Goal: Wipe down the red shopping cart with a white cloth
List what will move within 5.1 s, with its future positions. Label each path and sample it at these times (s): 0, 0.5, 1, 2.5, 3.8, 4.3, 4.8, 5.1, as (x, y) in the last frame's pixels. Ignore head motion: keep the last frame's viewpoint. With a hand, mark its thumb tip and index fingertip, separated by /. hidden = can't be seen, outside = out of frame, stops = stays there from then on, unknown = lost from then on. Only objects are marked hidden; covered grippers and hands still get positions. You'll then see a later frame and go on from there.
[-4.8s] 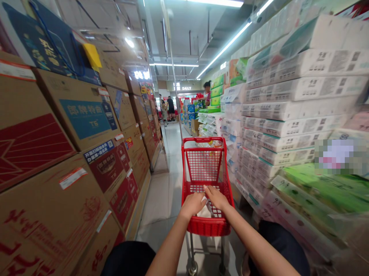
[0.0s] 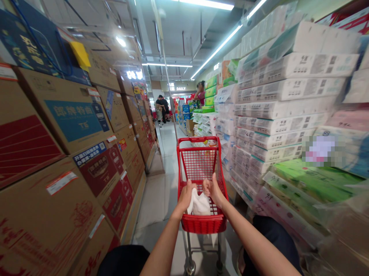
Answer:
white cloth: (199, 204) (198, 204) (203, 196) (197, 194) (199, 198) (202, 192) (207, 192) (208, 188)
right hand: (212, 176)/(206, 189) (196, 196)/(195, 191) (202, 184)/(202, 185) (218, 189)/(217, 185) (224, 179)/(223, 180) (222, 177)/(220, 178) (215, 184)/(219, 182) (215, 180)/(208, 184)

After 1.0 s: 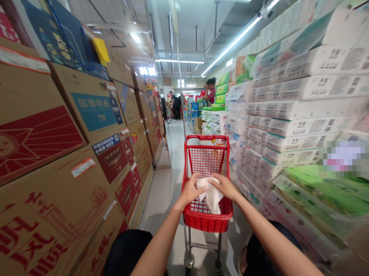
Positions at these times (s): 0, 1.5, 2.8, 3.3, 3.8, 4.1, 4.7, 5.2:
white cloth: (210, 192) (204, 190) (206, 194) (209, 189) (214, 189) (216, 185) (229, 188) (229, 195)
left hand: (207, 189)/(202, 176) (190, 178)/(190, 175) (183, 187)/(183, 191) (195, 180)/(195, 176) (202, 180)/(202, 165) (222, 203)/(227, 191) (198, 225)/(195, 211) (206, 211)/(201, 204)
right hand: (209, 181)/(209, 182) (226, 187)/(224, 184) (232, 178)/(231, 179) (230, 176)/(228, 177) (223, 182)/(227, 181) (223, 178)/(215, 181) (236, 201)/(226, 192) (228, 211)/(221, 194)

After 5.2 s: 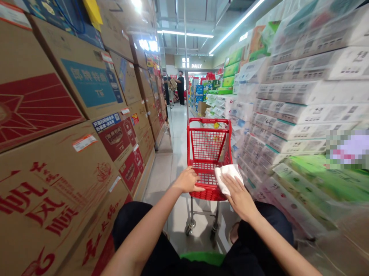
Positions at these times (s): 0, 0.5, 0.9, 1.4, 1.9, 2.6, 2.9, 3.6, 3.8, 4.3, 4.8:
red shopping cart: (209, 161) (209, 160) (206, 161) (196, 159) (188, 158) (187, 158) (189, 159) (195, 162) stops
white cloth: (228, 177) (214, 183) (229, 177) (228, 173) (216, 175) (223, 173) (234, 174) (244, 173) (227, 169) (237, 172) (209, 168)
left hand: (205, 190)/(200, 184) (201, 188)/(197, 183) (211, 191)/(202, 181) (207, 190)/(205, 182) (206, 188)/(208, 178) (206, 179)/(208, 165) (201, 172)/(199, 162) (201, 170)/(200, 160) (202, 171)/(202, 158) (198, 172)/(199, 157) (195, 172)/(199, 155)
right hand: (226, 191)/(220, 176) (212, 197)/(205, 183) (225, 187)/(224, 172) (227, 187)/(222, 173) (213, 187)/(210, 174) (218, 185)/(216, 171) (225, 179)/(226, 166) (235, 178)/(240, 166) (215, 174)/(217, 161) (227, 178)/(228, 165) (199, 177)/(197, 163)

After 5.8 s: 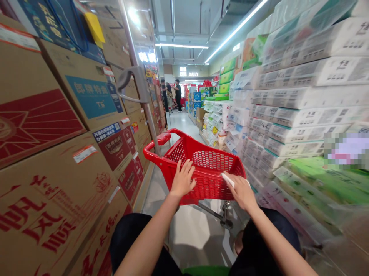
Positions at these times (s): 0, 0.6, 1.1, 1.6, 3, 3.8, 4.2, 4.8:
red shopping cart: (196, 169) (191, 167) (189, 168) (195, 169) (202, 169) (209, 171) stops
white cloth: (234, 182) (216, 192) (227, 179) (214, 191) (216, 171) (218, 172) (230, 166) (242, 162)
left hand: (196, 179)/(196, 167) (201, 175)/(192, 163) (186, 179)/(190, 167) (185, 171)/(184, 162) (185, 188)/(190, 180) (189, 191)/(190, 181) (196, 187)/(196, 178) (201, 189)/(203, 176)
right hand: (227, 184)/(222, 173) (217, 207)/(209, 192) (229, 188)/(223, 178) (215, 207)/(205, 194) (214, 180)/(210, 172) (219, 177)/(212, 167) (231, 175)/(225, 162) (234, 173)/(233, 162)

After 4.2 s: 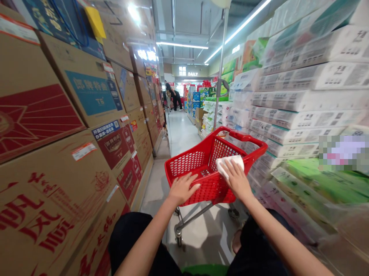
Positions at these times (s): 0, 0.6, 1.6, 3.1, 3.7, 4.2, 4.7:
red shopping cart: (212, 170) (212, 170) (214, 172) (206, 170) (202, 169) (200, 170) (204, 168)
white cloth: (229, 166) (242, 162) (218, 180) (209, 180) (227, 165) (220, 169) (218, 180)
left hand: (197, 186)/(196, 177) (202, 189)/(203, 175) (204, 191)/(200, 174) (198, 188)/(194, 171) (204, 192)/(199, 172) (201, 201)/(201, 179) (200, 204)/(196, 183)
right hand: (231, 174)/(225, 162) (234, 173)/(233, 161) (218, 189)/(207, 178) (212, 192)/(198, 181) (228, 179)/(214, 164) (221, 181)/(208, 171) (223, 199)/(206, 181)

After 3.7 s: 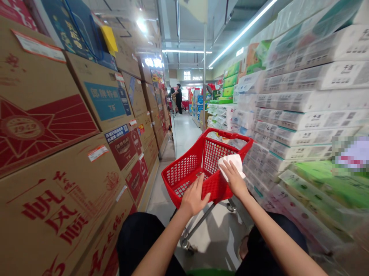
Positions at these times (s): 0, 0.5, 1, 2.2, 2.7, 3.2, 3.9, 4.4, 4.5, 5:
white cloth: (231, 166) (225, 171) (222, 182) (230, 188) (222, 192) (235, 193) (241, 193) (230, 187) (231, 186) (236, 182)
left hand: (208, 193)/(204, 173) (205, 202)/(205, 180) (205, 205)/(200, 185) (203, 193)/(202, 186) (210, 196)/(211, 182) (212, 195)/(214, 177) (201, 184)/(207, 169) (211, 189)/(217, 171) (209, 189)/(216, 171) (200, 183)/(203, 168)
right hand: (233, 181)/(219, 165) (226, 183)/(213, 173) (228, 201)/(210, 182) (232, 205)/(219, 185) (221, 207)/(210, 188) (229, 203)/(224, 186) (231, 201)/(228, 187) (217, 194)/(219, 179) (218, 195)/(218, 179) (223, 187)/(226, 173)

